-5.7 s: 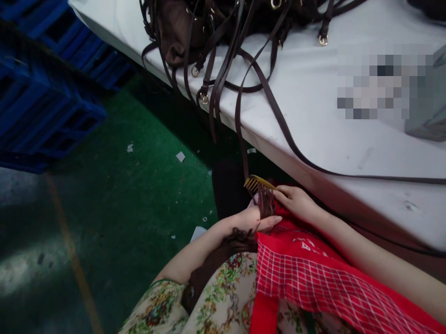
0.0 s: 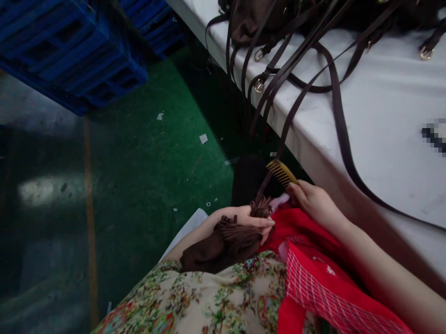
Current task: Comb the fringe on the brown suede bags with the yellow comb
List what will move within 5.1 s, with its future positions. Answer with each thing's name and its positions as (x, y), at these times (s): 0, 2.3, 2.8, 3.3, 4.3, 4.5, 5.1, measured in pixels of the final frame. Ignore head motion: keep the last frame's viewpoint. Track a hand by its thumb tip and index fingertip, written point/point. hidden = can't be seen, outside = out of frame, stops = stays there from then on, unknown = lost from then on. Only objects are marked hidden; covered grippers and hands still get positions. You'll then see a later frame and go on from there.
yellow comb: (283, 175) (270, 193) (302, 169) (308, 167) (293, 173) (277, 180) (272, 204)
brown suede fringed bag: (226, 243) (229, 252) (220, 178) (234, 188) (257, 204) (248, 202) (241, 215)
left hand: (280, 227)/(265, 235) (282, 246)/(277, 246) (196, 138)/(206, 143) unknown
right hand: (289, 186)/(293, 197) (279, 203)/(280, 207) (309, 186)/(302, 189) (297, 195)/(298, 180) (288, 197)/(287, 184) (272, 201)/(273, 190) (268, 235)/(276, 231)

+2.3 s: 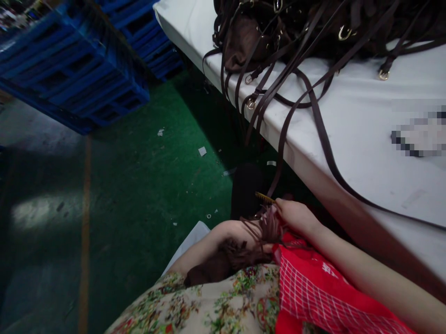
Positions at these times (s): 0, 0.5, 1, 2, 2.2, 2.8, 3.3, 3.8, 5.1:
yellow comb: (267, 199) (294, 175) (296, 173) (286, 180) (272, 187) (268, 208) (288, 188) (296, 194) (273, 198)
brown suede fringed bag: (230, 258) (219, 186) (233, 195) (255, 210) (247, 209) (240, 220) (245, 232) (257, 232) (258, 240)
left hand: (280, 248)/(275, 249) (197, 152)/(206, 156) unknown
right hand: (276, 208)/(277, 213) (300, 191)/(296, 194) (289, 199)/(290, 185) (283, 202)/(282, 190) (269, 207)/(269, 196) (265, 237)/(273, 234) (286, 211)/(297, 219) (302, 224)/(298, 220) (284, 209)/(284, 207)

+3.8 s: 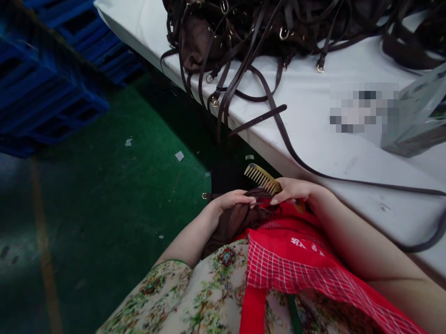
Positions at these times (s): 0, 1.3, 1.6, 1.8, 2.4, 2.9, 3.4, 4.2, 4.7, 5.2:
yellow comb: (264, 179) (249, 187) (251, 183) (251, 183) (269, 181) (253, 190) (250, 190) (245, 192) (251, 189) (258, 186)
brown suede fringed bag: (236, 221) (237, 228) (237, 228) (235, 230) (233, 230) (236, 231) (236, 228) (235, 222) (237, 220) (233, 217)
left hand: (256, 200)/(252, 207) (265, 200)/(257, 213) (269, 205)/(267, 213) (272, 210)/(270, 212) (255, 198)/(249, 210) (268, 209)/(262, 221) unknown
right hand: (272, 204)/(270, 202) (259, 195)/(260, 194) (256, 191)/(261, 188) (257, 191)/(261, 189) (272, 181)/(270, 192) (261, 195)/(262, 195) (274, 184)/(276, 192) (258, 201)/(257, 202) (277, 184)/(277, 189) (258, 208)/(251, 193)

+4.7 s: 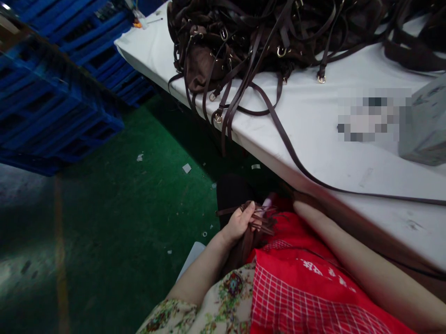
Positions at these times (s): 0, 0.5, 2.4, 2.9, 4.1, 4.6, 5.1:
yellow comb: (259, 205) (266, 203) (264, 180) (263, 189) (256, 208) (267, 197) (271, 194)
brown suede fringed bag: (245, 241) (241, 237) (226, 235) (239, 246) (238, 246) (241, 248) (228, 247)
left hand: (255, 203)/(256, 225) (240, 195)/(247, 203) unknown
right hand: (286, 198)/(286, 202) (267, 227)/(258, 210) (258, 207)/(269, 209) (260, 209)/(267, 211) (270, 216)/(268, 213) (277, 203)/(280, 208) (280, 206)/(282, 214)

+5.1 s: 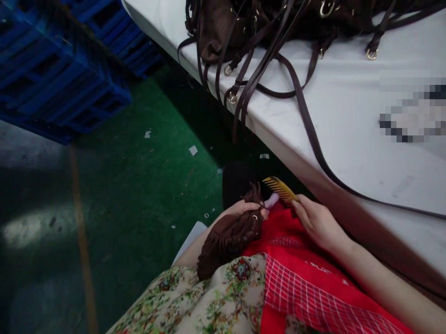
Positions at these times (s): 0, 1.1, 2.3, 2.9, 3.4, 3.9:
yellow comb: (282, 190) (294, 188) (289, 190) (256, 204) (275, 197) (295, 189)
brown suede fringed bag: (230, 238) (231, 240) (235, 246) (225, 249) (217, 248) (210, 246)
left hand: (259, 208)/(262, 213) (268, 211)/(268, 221) (265, 231)/(270, 225) (259, 227)/(264, 229) unknown
right hand: (291, 204)/(291, 213) (303, 203)/(302, 212) (296, 201)/(298, 208) (268, 213)/(269, 216) (281, 205)/(281, 208) (304, 200)/(303, 209)

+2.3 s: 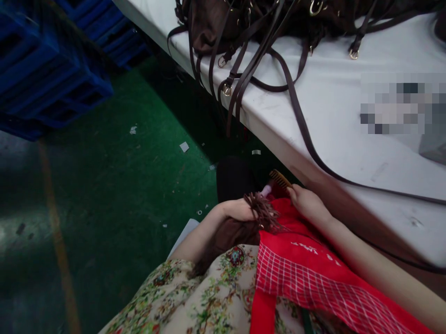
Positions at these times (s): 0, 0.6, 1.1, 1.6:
yellow comb: (282, 181) (252, 195) (269, 187) (288, 179)
brown suede fringed bag: (233, 234) (225, 236) (216, 236) (209, 236)
right hand: (289, 190)/(291, 197) (264, 202)/(264, 205) (275, 195)/(275, 198) (296, 188)/(295, 197)

